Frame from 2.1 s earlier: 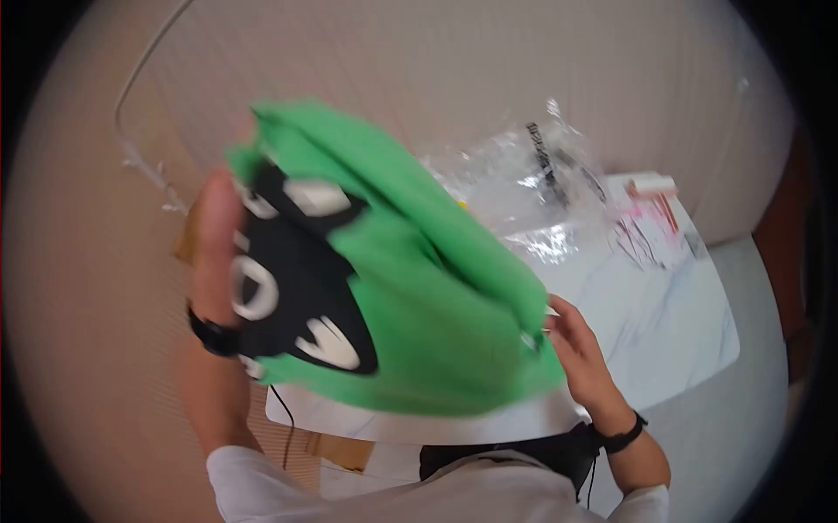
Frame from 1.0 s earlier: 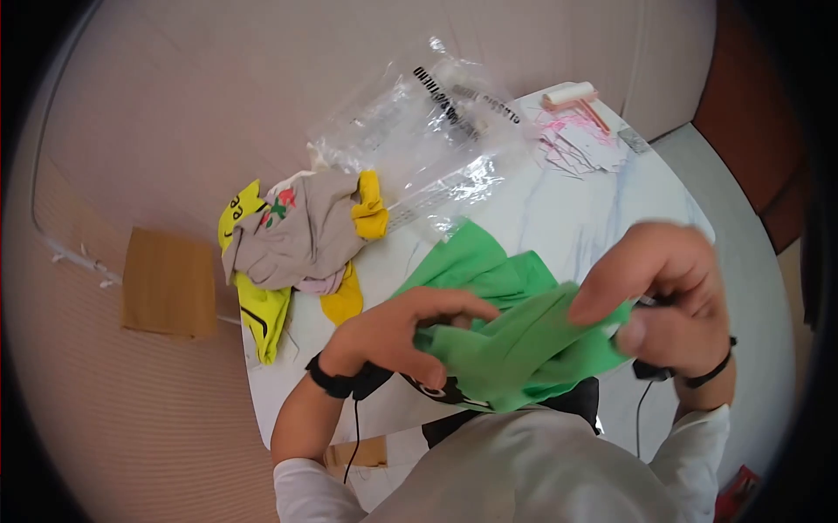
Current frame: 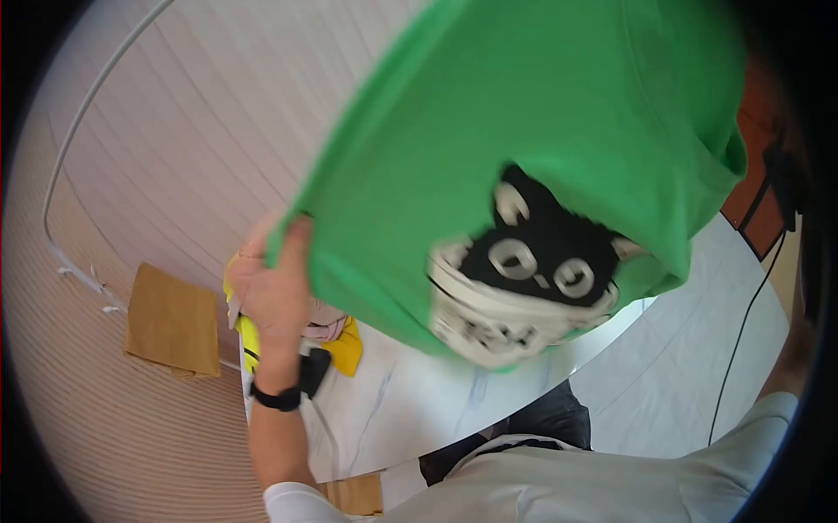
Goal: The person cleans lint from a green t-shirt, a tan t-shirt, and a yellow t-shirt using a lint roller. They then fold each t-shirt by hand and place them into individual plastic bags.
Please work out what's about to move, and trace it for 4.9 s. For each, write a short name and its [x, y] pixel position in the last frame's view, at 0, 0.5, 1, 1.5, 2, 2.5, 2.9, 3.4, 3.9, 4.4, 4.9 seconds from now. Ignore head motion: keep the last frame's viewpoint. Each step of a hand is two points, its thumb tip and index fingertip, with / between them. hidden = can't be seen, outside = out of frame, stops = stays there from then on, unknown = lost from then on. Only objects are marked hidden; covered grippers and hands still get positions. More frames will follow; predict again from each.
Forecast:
green t-shirt with cat print: [524, 183] [385, 171] [430, 129] [400, 104] [391, 146] [390, 184] [471, 291] [464, 315] [442, 323] [490, 324] [592, 327]

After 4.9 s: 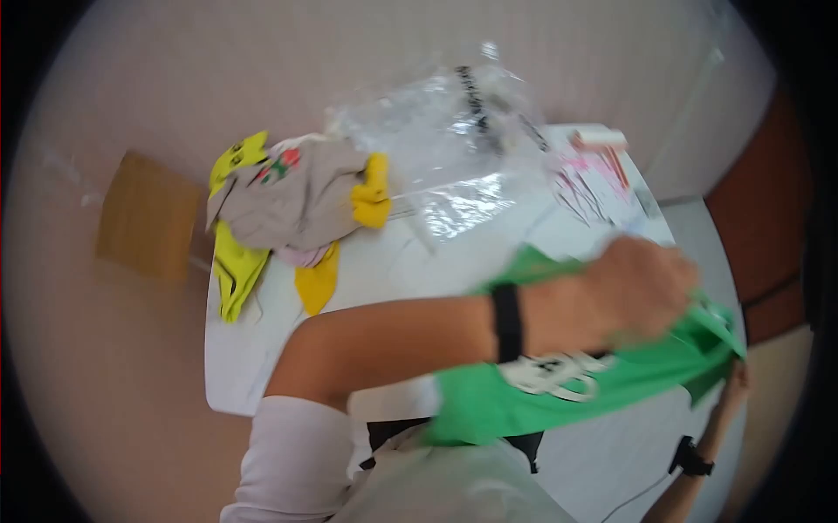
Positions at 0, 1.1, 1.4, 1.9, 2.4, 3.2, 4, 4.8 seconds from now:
green t-shirt with cat print: [576, 366] [437, 317] [440, 326] [440, 322] [434, 305] [427, 246] [428, 259] [428, 259]
left hand: [680, 303]/[665, 292] [333, 411]/[328, 407] [302, 327]/[272, 293] [330, 272]/[314, 264] [213, 249]/[222, 242] [390, 359]/[371, 297] [364, 391]/[348, 325] [366, 374]/[339, 339]
right hand: [737, 362]/[734, 357] [398, 315]/[386, 275] [516, 320]/[510, 283] [536, 251]/[532, 241] [588, 160]/[578, 152] [536, 300]/[539, 251] [553, 356]/[567, 307] [604, 147]/[615, 148]

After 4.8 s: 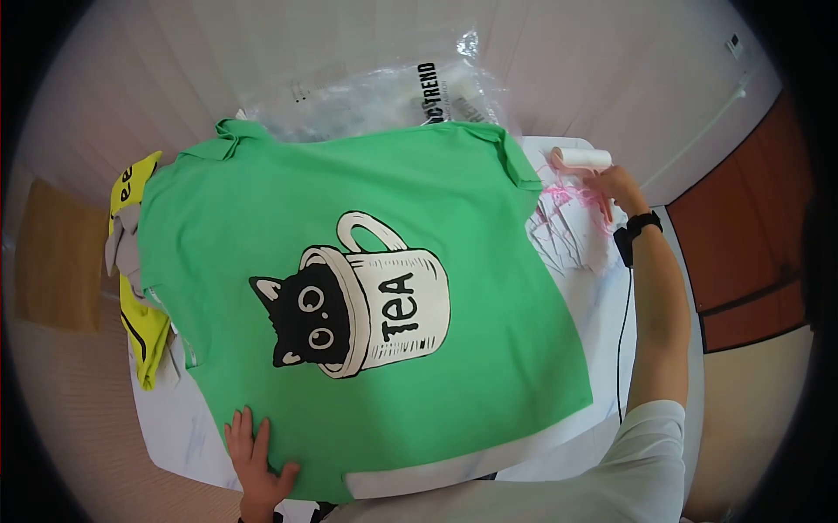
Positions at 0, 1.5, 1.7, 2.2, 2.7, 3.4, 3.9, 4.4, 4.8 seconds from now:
green t-shirt with cat print: [360, 301] [346, 287] [345, 285] [341, 287] [337, 291] [322, 288] [331, 279] [330, 249] [344, 256]
pink lint roller: [584, 163] [242, 425] [229, 430] [216, 397] [227, 421] [209, 411] [222, 398] [203, 394] [237, 446]
left hand: [298, 463]/[264, 423] [257, 479]/[213, 459] [262, 482]/[215, 467] [269, 483]/[204, 472] [265, 489]/[214, 487] [236, 496]/[216, 492] [233, 483]/[227, 481] [210, 427]/[210, 414] [216, 406]/[223, 389]
right hand: [588, 178]/[599, 179] [259, 438]/[223, 430] [246, 448]/[209, 440] [217, 417]/[198, 405] [234, 438]/[213, 430] [220, 434]/[196, 426] [230, 417]/[209, 409] [212, 431]/[181, 420] [235, 460]/[219, 457]

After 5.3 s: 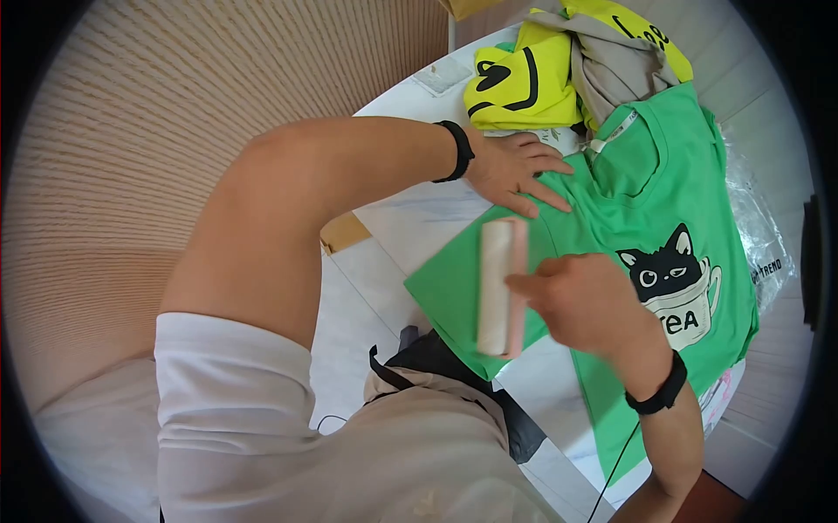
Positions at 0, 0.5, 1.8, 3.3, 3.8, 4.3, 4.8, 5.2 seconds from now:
green t-shirt with cat print: [642, 255] [636, 257] [650, 293] [647, 292] [644, 290] [660, 314] [654, 304] [651, 309]
pink lint roller: [501, 288] [506, 281] [571, 251] [604, 331] [643, 410] [642, 377] [647, 421] [654, 454]
left hand: [531, 213]/[562, 211] [530, 214]/[565, 212] [498, 307]/[539, 215] [500, 288]/[559, 200] [500, 291]/[555, 198] [538, 349]/[619, 279] [535, 353]/[611, 285] [531, 351]/[612, 289]
right hand: [544, 306]/[528, 290] [551, 304]/[530, 277] [580, 290]/[580, 264] [611, 367]/[613, 345] [643, 438]/[653, 422] [644, 408]/[646, 392] [653, 448]/[656, 432] [662, 477]/[661, 467]

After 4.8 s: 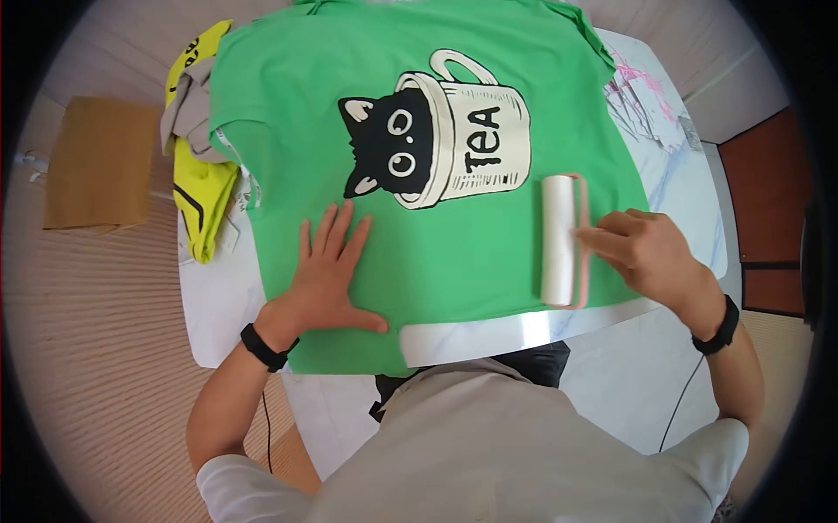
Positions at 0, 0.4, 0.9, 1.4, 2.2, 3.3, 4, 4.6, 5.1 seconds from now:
green t-shirt with cat print: [426, 163] [431, 169] [435, 171] [440, 170] [416, 164] [357, 155] [386, 140] [406, 147] [414, 151]
pink lint roller: [564, 241] [631, 242] [584, 241] [670, 230] [610, 192] [262, 230] [354, 203] [451, 168] [546, 175]
left hand: [382, 327]/[363, 217] [380, 328]/[367, 218] [379, 328]/[366, 218] [388, 331]/[377, 226] [441, 332]/[419, 243] [302, 321]/[255, 236] [305, 325]/[280, 218] [319, 319]/[291, 206] [354, 309]/[331, 192]
right hand: [612, 248]/[588, 236] [673, 247]/[657, 242] [636, 244]/[609, 238] [697, 242]/[687, 229] [606, 226]/[608, 209] [310, 219]/[275, 182] [402, 172]/[424, 175] [537, 128]/[545, 142] [615, 142]/[617, 158]

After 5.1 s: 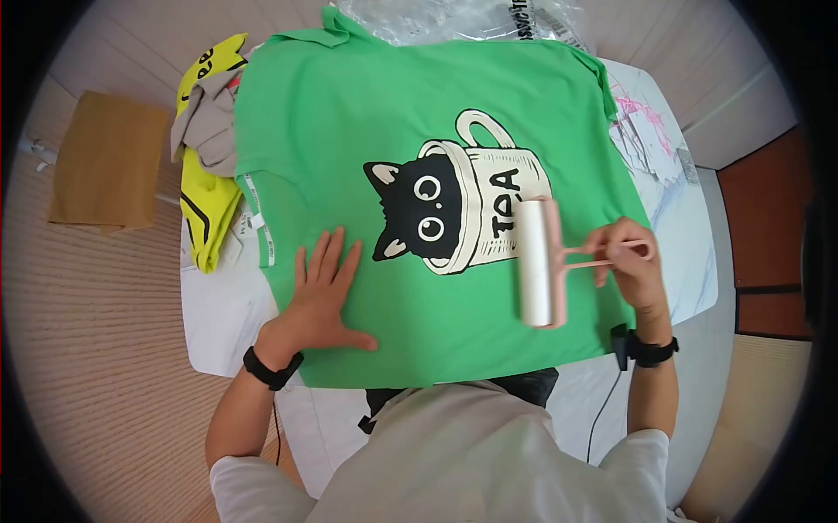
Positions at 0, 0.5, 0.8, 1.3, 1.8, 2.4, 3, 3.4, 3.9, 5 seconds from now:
green t-shirt with cat print: [432, 209] [442, 207] [451, 203] [452, 205] [454, 207] [446, 203] [440, 203] [424, 210] [418, 210] [415, 214]
pink lint roller: [547, 261] [630, 247] [563, 260] [652, 256] [667, 250] [604, 230] [402, 254] [491, 237] [584, 219] [387, 259]
right hand: [611, 244]/[610, 253] [687, 226]/[684, 239] [607, 223]/[600, 234] [706, 235]/[701, 248] [719, 220]/[712, 236] [657, 193]/[650, 202] [435, 221]/[426, 228] [554, 197]/[545, 205] [657, 184]/[648, 203] [450, 192]/[436, 217]

